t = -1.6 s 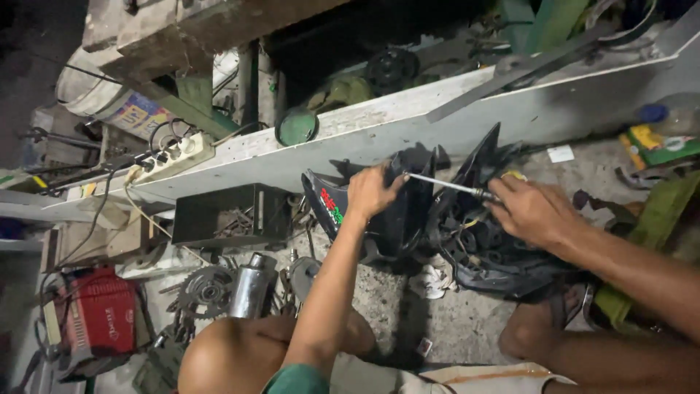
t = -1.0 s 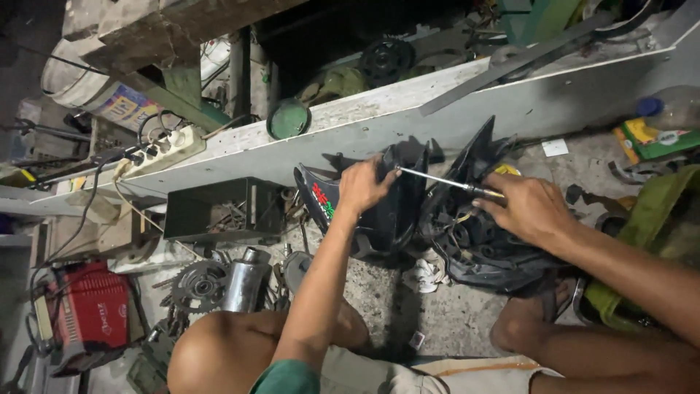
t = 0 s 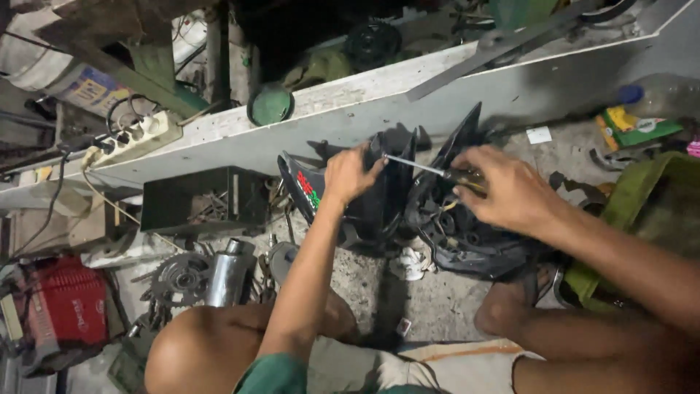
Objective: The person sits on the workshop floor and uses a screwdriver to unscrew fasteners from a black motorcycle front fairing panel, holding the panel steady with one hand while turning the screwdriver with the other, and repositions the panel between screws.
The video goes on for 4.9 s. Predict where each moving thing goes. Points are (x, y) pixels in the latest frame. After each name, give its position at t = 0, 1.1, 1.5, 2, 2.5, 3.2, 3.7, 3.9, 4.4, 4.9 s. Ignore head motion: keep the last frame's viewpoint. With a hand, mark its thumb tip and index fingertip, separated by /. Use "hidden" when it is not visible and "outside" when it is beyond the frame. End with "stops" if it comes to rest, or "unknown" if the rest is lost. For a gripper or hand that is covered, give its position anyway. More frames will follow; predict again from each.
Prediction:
screwdriver with black and yellow handle: (440, 173) (428, 162) (432, 166) (435, 169) (434, 173) (432, 166) (428, 165) (430, 166) (430, 160) (398, 150)
left hand: (382, 165)/(367, 152) (376, 163)/(359, 150) (376, 160)/(359, 150) (376, 160)/(359, 155) (377, 161)/(359, 156) (375, 156)/(357, 148) (372, 156)/(353, 141) (374, 156)/(353, 145) (378, 154)/(359, 147) (378, 155)/(360, 148)
right hand: (461, 194)/(458, 169) (453, 178)/(456, 151) (455, 173)/(458, 171) (446, 187)/(452, 169) (448, 188)/(452, 172) (446, 182)/(448, 168) (444, 182)/(449, 167) (447, 189)/(447, 159) (452, 180)/(457, 163) (423, 161)/(426, 151)

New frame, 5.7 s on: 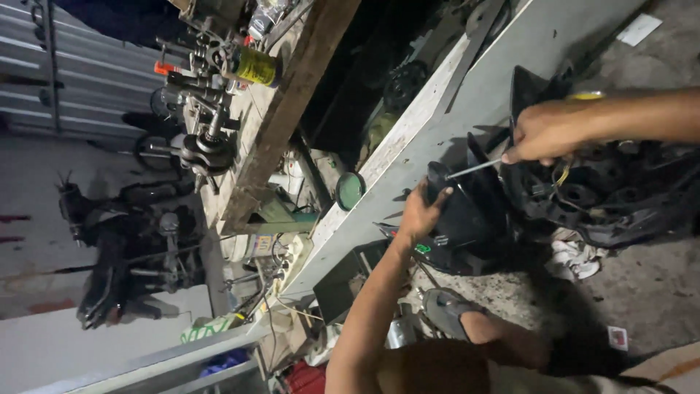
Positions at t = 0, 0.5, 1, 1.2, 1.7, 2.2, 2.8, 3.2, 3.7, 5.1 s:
screwdriver with black and yellow handle: (497, 161) (498, 155) (515, 164) (521, 167) (537, 147) (533, 154) (530, 156) (536, 157) (537, 168) (517, 160)
black fairing panel with red and green sticker: (459, 219) (457, 218) (460, 222) (459, 224) (471, 222) (468, 227) (464, 228) (468, 230) (468, 229) (456, 234)
left hand: (449, 192)/(439, 176) (445, 188)/(433, 183) (457, 194)/(436, 181) (454, 196)/(442, 180) (467, 193)/(446, 171) (465, 195)/(446, 178) (465, 195)/(447, 177) (466, 197)/(447, 176) (467, 197)/(446, 174) (457, 199)/(440, 180)

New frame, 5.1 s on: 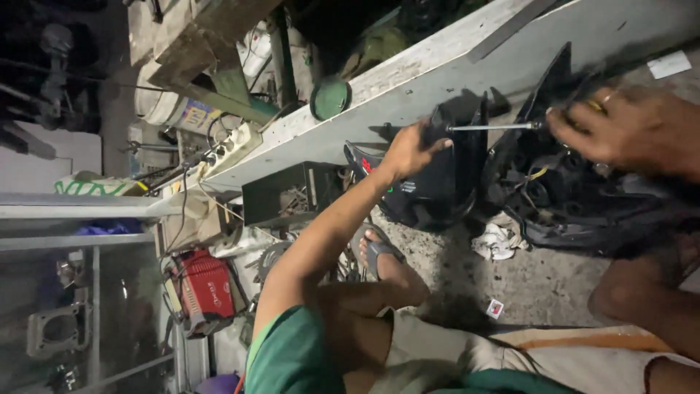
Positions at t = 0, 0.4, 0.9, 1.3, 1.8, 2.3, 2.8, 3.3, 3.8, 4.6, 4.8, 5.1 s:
screwdriver with black and yellow handle: (525, 126) (528, 136) (529, 137) (534, 132) (535, 131) (534, 136) (536, 135) (537, 135) (538, 138) (536, 143) (538, 143) (538, 132)
left hand: (445, 144)/(436, 118) (448, 145)/(439, 125) (450, 144)/(438, 123) (452, 146)/(440, 124) (450, 141)/(441, 121) (452, 149)/(443, 134) (454, 147)/(446, 124) (455, 151)/(446, 123) (456, 153)/(446, 127) (454, 153)/(443, 124) (454, 151)/(439, 122) (457, 145)/(443, 140)
right hand: (597, 121)/(556, 109) (556, 140)/(555, 158) (568, 138)/(583, 160) (564, 123)/(588, 143) (568, 137)/(586, 140) (564, 136)/(583, 142) (577, 143)/(590, 131) (592, 155)/(595, 132) (596, 151)/(573, 116) (568, 135)/(572, 163) (579, 159)/(587, 147) (577, 143)/(598, 133)

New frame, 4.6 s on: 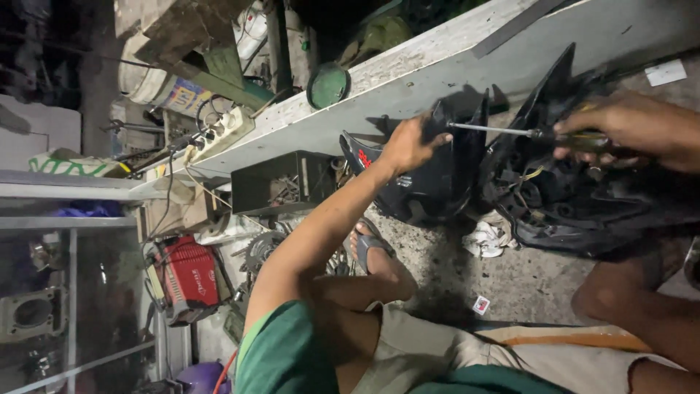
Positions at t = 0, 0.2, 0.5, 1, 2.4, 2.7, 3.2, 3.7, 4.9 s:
left hand: (446, 139)/(436, 110) (446, 138)/(432, 107) (449, 132)/(435, 126) (446, 133)/(437, 99) (452, 132)/(453, 120) stops
right hand: (562, 124)/(563, 154) (570, 150)/(578, 139) (569, 134)/(589, 125) (574, 135)/(588, 121) (585, 133)/(597, 132) (582, 140)/(595, 121) (588, 143)/(598, 113) (582, 146)/(593, 120) (589, 130)/(595, 119)

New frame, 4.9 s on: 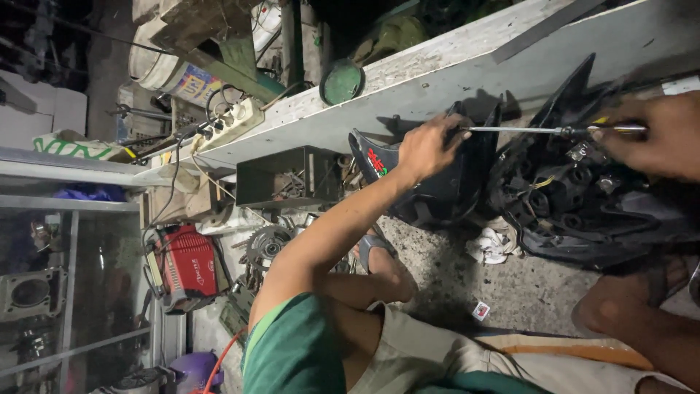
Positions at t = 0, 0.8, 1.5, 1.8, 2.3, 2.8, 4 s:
screwdriver with black and yellow handle: (553, 130) (562, 127) (563, 131) (562, 130) (556, 132) (540, 148) (544, 178)
black fairing panel with red and green sticker: (434, 180) (435, 179) (438, 179) (438, 180) (436, 176) (428, 179) (406, 201)
left hand: (463, 137)/(462, 121) (463, 139)/(465, 123) (464, 140)/(471, 127) (464, 139)/(473, 128) (464, 137)/(470, 125) (461, 134)/(467, 126) (425, 165)/(432, 155)
right hand: (603, 137)/(610, 126) (614, 150)/(604, 117) (611, 150)/(602, 123) (608, 149)/(599, 121) (599, 154)/(593, 123) (569, 167)/(580, 155) (574, 201)/(570, 189)

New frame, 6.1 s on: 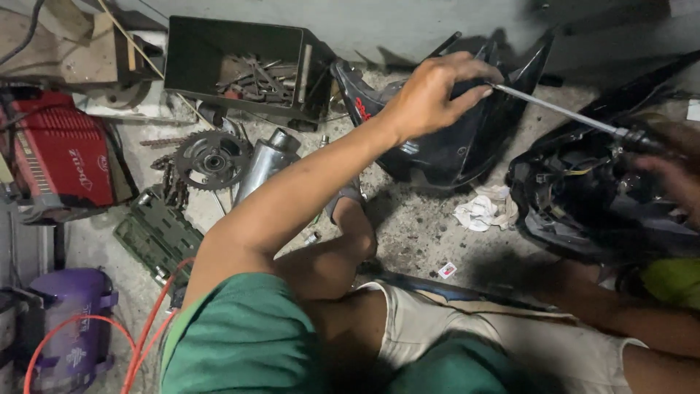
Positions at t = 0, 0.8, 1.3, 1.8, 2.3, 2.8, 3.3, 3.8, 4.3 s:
screwdriver with black and yellow handle: (612, 130) (593, 139) (592, 131) (575, 125) (559, 130) (582, 100) (620, 77) (593, 92) (603, 86)
black fairing panel with red and green sticker: (443, 134) (445, 129) (451, 123) (454, 117) (453, 118) (478, 108) (487, 104) (480, 114) (484, 113)
left hand: (483, 92)/(495, 78) (478, 90)/(496, 76) (476, 84)/(491, 74) (472, 81)/(488, 66) (467, 82)/(483, 67) (470, 65)/(483, 54) (469, 61)/(480, 47) (465, 65)/(474, 52) (468, 72)/(482, 60)
right hand: (636, 163)/(638, 148) (634, 160)/(645, 134) (632, 176)/(641, 130) (611, 159)/(614, 122) (592, 177)/(582, 132) (621, 138)/(630, 109) (679, 73)/(653, 77) (605, 132)/(671, 81) (634, 105)/(687, 29)

